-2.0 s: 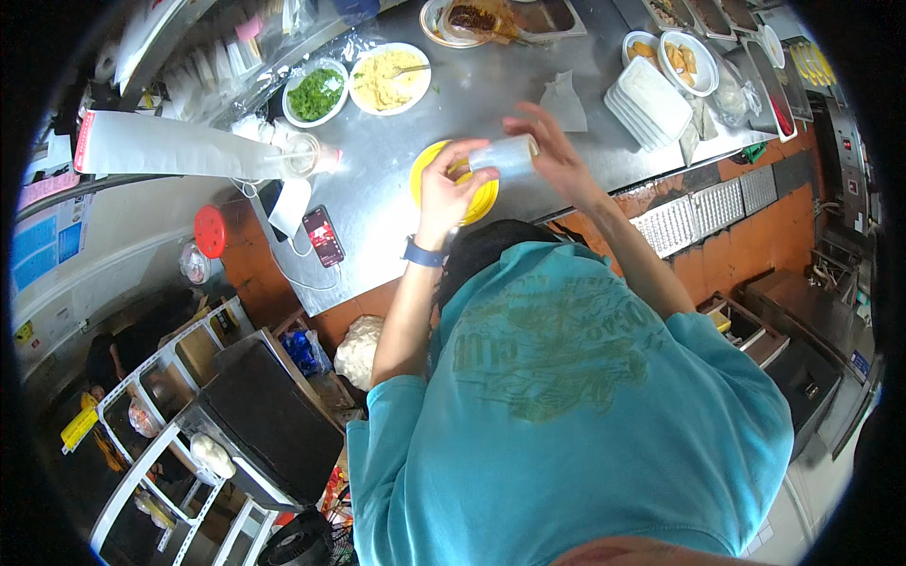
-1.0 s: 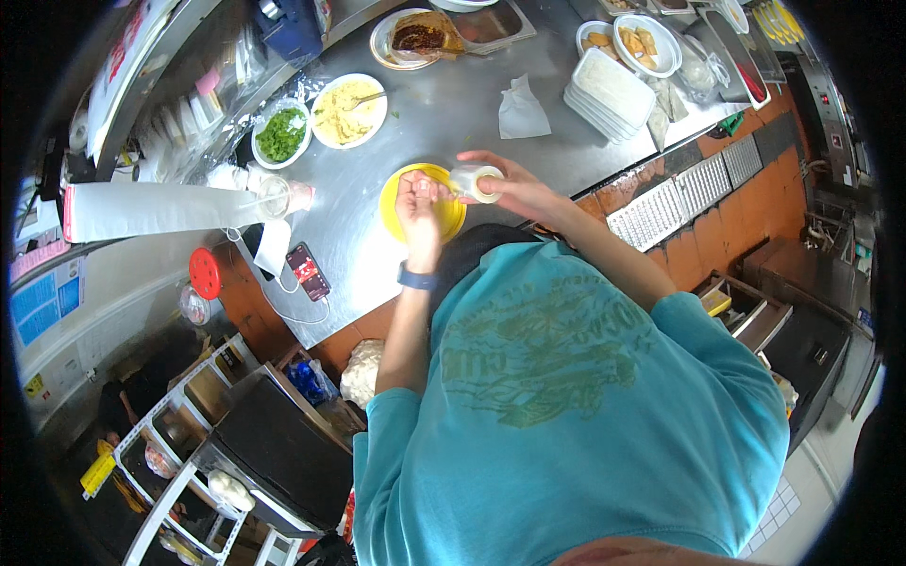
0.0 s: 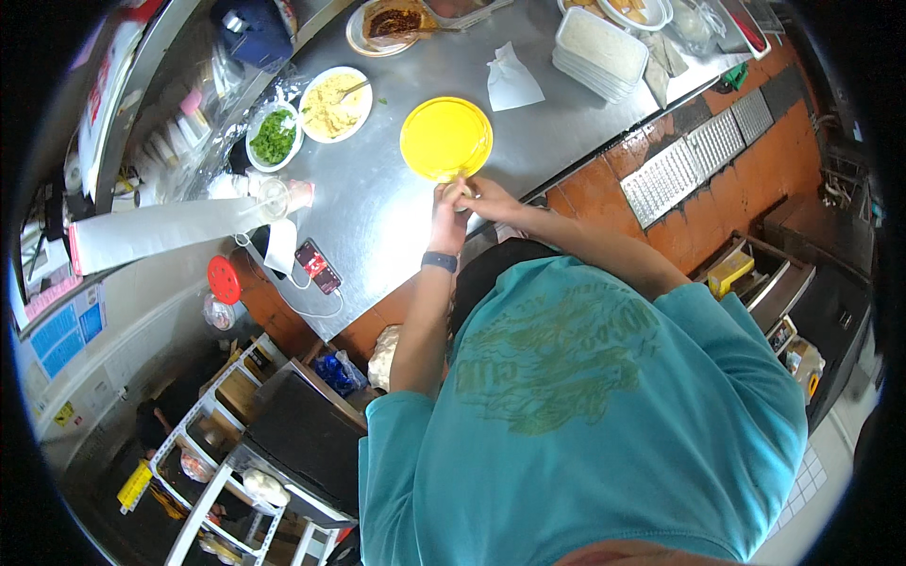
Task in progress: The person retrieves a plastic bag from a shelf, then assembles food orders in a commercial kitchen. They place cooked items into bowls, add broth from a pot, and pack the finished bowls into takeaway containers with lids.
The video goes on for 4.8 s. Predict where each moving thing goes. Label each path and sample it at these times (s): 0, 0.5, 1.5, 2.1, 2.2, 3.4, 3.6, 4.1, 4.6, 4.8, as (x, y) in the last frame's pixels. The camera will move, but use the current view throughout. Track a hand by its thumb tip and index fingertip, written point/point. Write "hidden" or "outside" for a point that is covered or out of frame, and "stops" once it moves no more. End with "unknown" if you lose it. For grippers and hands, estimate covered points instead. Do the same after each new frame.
roll of clear plastic wrap: (464, 192) (411, 198) (452, 203) (453, 179) (468, 184) (362, 182) stops
takeaway bowl with yellow lid: (446, 139) (443, 150) (467, 149) (473, 138) stops
metal tongs with red handles: (749, 31) (749, 31) (749, 31) (749, 31) (749, 31) (749, 31) (749, 31) (723, 26) (732, 36) (668, 50)
left hand: (451, 180)/(457, 178) (433, 187)/(425, 175) (455, 193)/(453, 177) (466, 174)/(462, 170) (469, 175)/(469, 170) (359, 199)/(345, 211) (394, 212)/(389, 214) (449, 200)/(445, 201) (473, 3)/(478, 13) outside
right hand: (453, 201)/(455, 182) (457, 180)/(409, 154) (447, 172)/(445, 117) (465, 171)/(437, 125) (465, 162)/(456, 110) (543, 106)/(537, 95) (648, 28)/(641, 20) (727, 30)/(728, 21) (763, 76)/(754, 83) (716, 78)/(706, 89)

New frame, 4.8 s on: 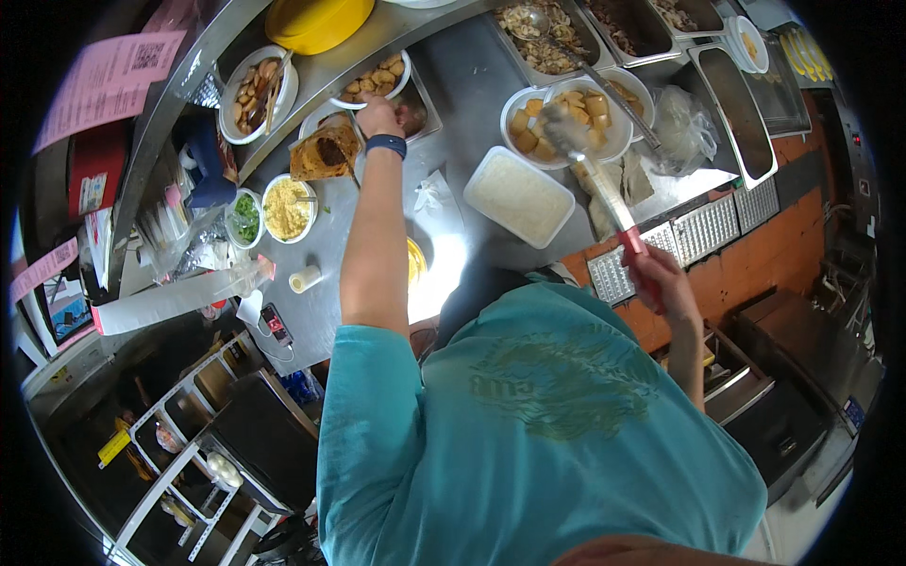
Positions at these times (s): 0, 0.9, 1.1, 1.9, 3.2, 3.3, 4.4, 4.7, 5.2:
metal tongs with red handles: (604, 198) (596, 213) (591, 198) (411, 108) (623, 180) (620, 177) (640, 156) (657, 131) (632, 99)
white bowl of fried balls: (372, 79) (459, 57) (453, 55) stops
left hand: (360, 91)/(387, 103) (465, 71)/(479, 78) (467, 79)/(478, 84) (411, 152)/(415, 142) unknown
right hand: (644, 250)/(630, 256) (629, 263)/(614, 271) (623, 245)/(609, 250) (445, 99)/(443, 93) (660, 224)/(648, 211) (661, 217)/(650, 206) (686, 204)/(672, 191) (698, 196)/(690, 181) (631, 194)/(634, 174)

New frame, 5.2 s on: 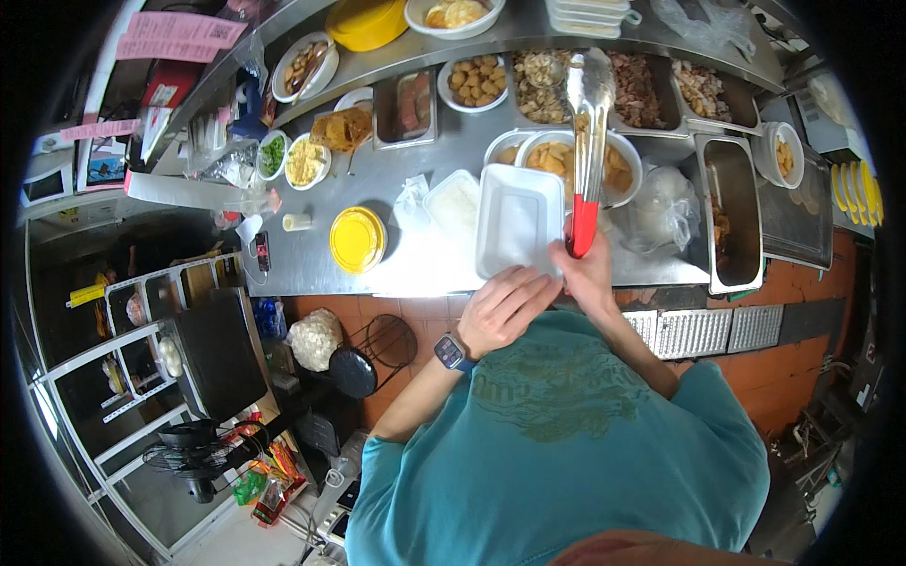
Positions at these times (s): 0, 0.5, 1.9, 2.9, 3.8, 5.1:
metal tongs with red handles: (587, 158) (426, 148) (428, 110) (422, 117) (419, 123) (419, 113)
white rectangular plastic tray: (520, 222) (427, 218) (425, 179) stops
left hand: (534, 300)/(543, 273) (410, 231)/(410, 211) (389, 178)/(405, 172) (397, 181)/(416, 172) stops
right hand: (554, 244)/(565, 227) (444, 178)/(470, 165) (442, 117)/(466, 110) (442, 117)/(461, 105) (441, 125)/(450, 113) (445, 119)/(460, 100)

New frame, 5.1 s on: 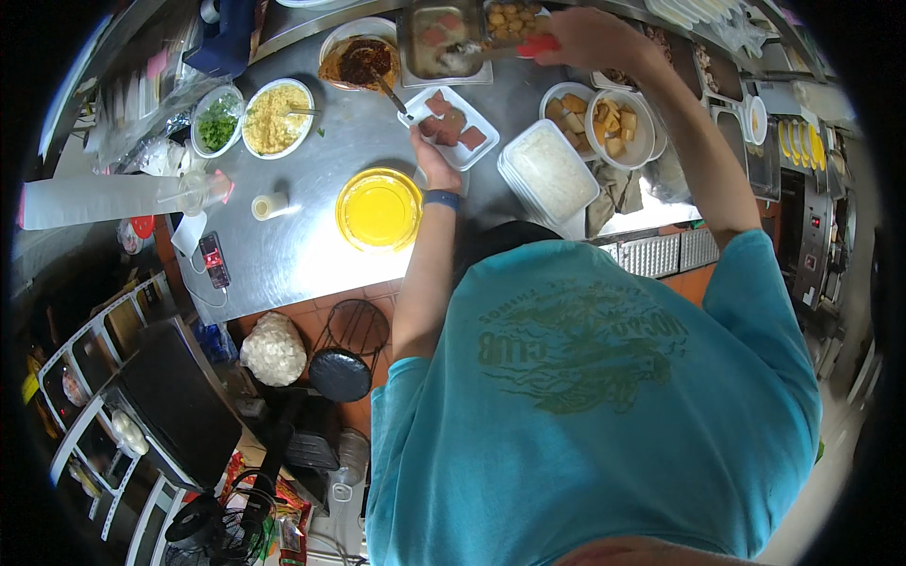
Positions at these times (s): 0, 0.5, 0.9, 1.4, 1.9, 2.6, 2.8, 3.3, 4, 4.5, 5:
metal tongs with red handles: (498, 48) (470, 55) (468, 46) (520, 91) (458, 25) (494, 42) (467, 27) (477, 49) (501, 60) (471, 57) (513, 118)
reddish-brown food slice: (447, 136) (446, 136) (442, 137) (444, 137) (447, 137) (445, 141) (445, 141) (445, 140) (445, 139) (445, 140) (458, 151)
right hand: (543, 61)/(555, 44) (507, 53)/(509, 47) (507, 50)/(506, 45) (570, 105)/(569, 81) (485, 34)/(498, 34) (535, 63)/(536, 45) (491, 34)/(496, 29) (503, 49)/(507, 39) (540, 75)/(551, 66) (518, 65)/(517, 60) (555, 149)/(559, 127)

